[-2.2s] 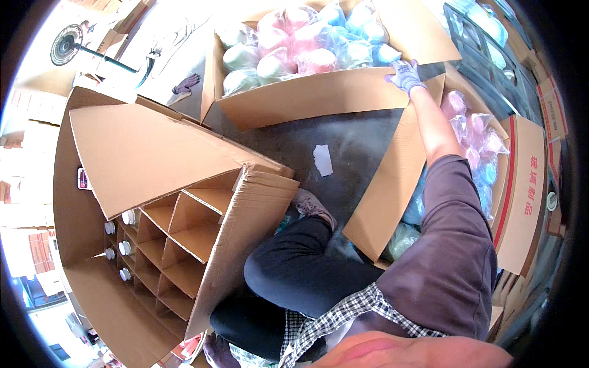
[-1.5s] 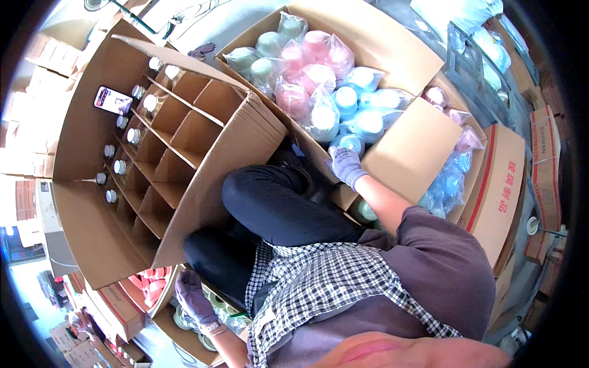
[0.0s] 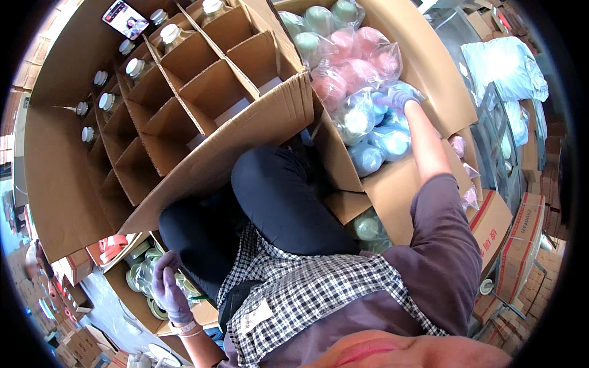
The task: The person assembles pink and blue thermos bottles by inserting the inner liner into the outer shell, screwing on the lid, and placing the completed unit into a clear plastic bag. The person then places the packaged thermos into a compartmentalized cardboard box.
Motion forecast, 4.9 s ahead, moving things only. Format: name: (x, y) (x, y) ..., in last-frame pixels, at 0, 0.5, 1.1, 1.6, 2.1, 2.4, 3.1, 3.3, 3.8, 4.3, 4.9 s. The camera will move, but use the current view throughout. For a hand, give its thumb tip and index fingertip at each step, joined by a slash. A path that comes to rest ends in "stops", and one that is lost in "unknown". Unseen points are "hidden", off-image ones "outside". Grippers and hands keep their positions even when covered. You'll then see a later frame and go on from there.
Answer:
blue thermos cup cap: (401, 95) (467, 101) (488, 176) (492, 242) (211, 85) (172, 92) stops
blue thermos outer shell: hidden (405, 103) (396, 102) (385, 169) (191, 253) (214, 235) (223, 237) (223, 237) (224, 244) (174, 259) (194, 298)
silver glass thermos liner: (172, 39) (172, 39) (172, 39) (172, 39) (172, 39) (170, 39) (43, 121) (110, 270) (183, 267) (177, 276) (203, 367)
left hand: (165, 267)/(170, 254) (190, 254)/(192, 236) (184, 270)/(185, 255) (309, 246)/(304, 209) (232, 261)/(213, 259) (242, 232)/(230, 228) (74, 280)/(51, 224) (86, 286)/(49, 232) (209, 276)/(168, 230) (201, 261)/(176, 246) unknown
right hand: (378, 106)/(377, 88) (475, 91)/(462, 73) (373, 101)/(371, 105) (512, 219)/(483, 183) (214, 83)/(210, 34) (160, 75)/(170, 50) (73, 121)/(81, 27) (207, 256)/(149, 180) (272, 267)/(249, 207) (216, 356)/(172, 346) (207, 350)/(167, 326)

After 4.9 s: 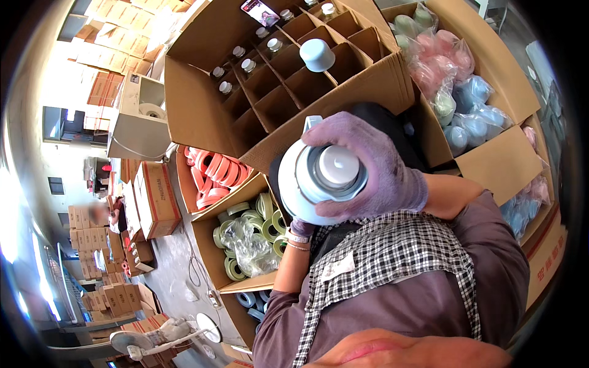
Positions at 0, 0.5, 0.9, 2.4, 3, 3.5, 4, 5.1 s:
blue thermos cup cap: (317, 55) (317, 55) (317, 55) hidden hidden (369, 205) (364, 206) hidden
blue thermos outer shell: (319, 179) (293, 200) (292, 156) (329, 179) (351, 166) (369, 157) (350, 160) (348, 174)
silver glass thermos liner: (337, 167) (277, 184) (346, 117) (311, 168) (336, 150) hidden hidden hidden
blue threaded thermos base: hidden hidden hidden hidden hidden hidden (314, 290) (315, 160)
right hand: (321, 212)/(313, 143) (293, 225)/(258, 177) (310, 159)/(310, 90) (378, 126)/(360, 101) (354, 150)/(348, 128) (361, 126)/(352, 108) (348, 126)/(341, 112) (315, 155)/(298, 140)

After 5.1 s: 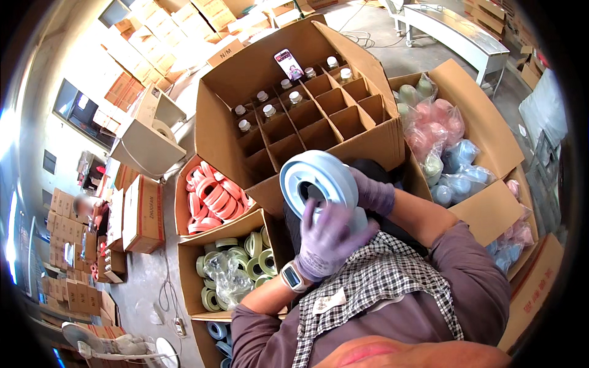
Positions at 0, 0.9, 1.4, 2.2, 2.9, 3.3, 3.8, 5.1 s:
blue thermos outer shell: (341, 204) (338, 230) (331, 226) (331, 226) (331, 226) (331, 226) (331, 226) (331, 203)
blue threaded thermos base: (318, 186) (309, 191) (263, 193) (268, 212) (269, 211) (271, 211) (267, 201) (319, 168)
left hand: (354, 233)/(343, 203) (326, 223)/(311, 171) (274, 225)/(265, 190) (280, 245)/(267, 213) (287, 241)/(272, 214) (290, 234)/(272, 216) (285, 228)/(265, 209) (316, 193)/(317, 168)
right hand: (316, 186)/(303, 174) (318, 211)/(299, 169) (298, 208)/(274, 179) (288, 223)/(270, 202) (296, 221)/(267, 193) (287, 211)/(306, 203) (283, 198)/(268, 166) (334, 183)/(320, 164)

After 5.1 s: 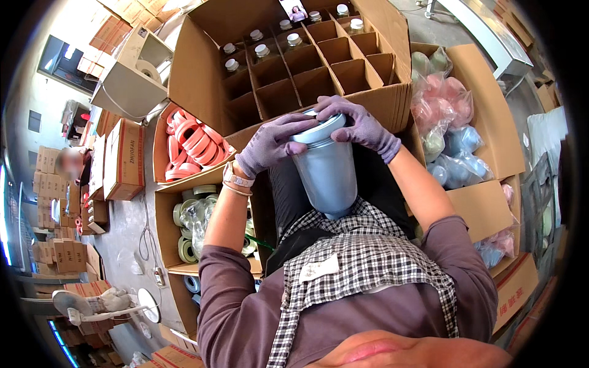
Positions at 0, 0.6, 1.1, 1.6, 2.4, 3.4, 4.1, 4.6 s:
blue thermos cup cap: (337, 214) (331, 216) (324, 217) hidden hidden (284, 112) (306, 123) (306, 123)
blue thermos outer shell: (327, 170) (326, 177) (317, 174) (333, 234) (350, 222) (317, 172) (321, 176) (321, 176)
blue threaded thermos base: (318, 127) (310, 136) (308, 131) (332, 218) (377, 209) hidden hidden hidden
clear plastic bag: hidden hidden hidden hidden hidden (469, 151) (387, 51) (245, 88)
left hand: (309, 154)/(313, 123) (329, 167)/(319, 142) (278, 139)/(279, 136) (325, 169)/(337, 163) (316, 223)/(327, 185) (322, 199)/(311, 194) (390, 215)/(377, 124) (231, 91)/(234, 85)
right hand: (333, 145)/(318, 119) (342, 123)/(321, 134) (344, 148)/(323, 131) (346, 248)/(302, 224) (382, 219)/(377, 197) (466, 146)/(477, 147) outside (243, 64)/(245, 42)

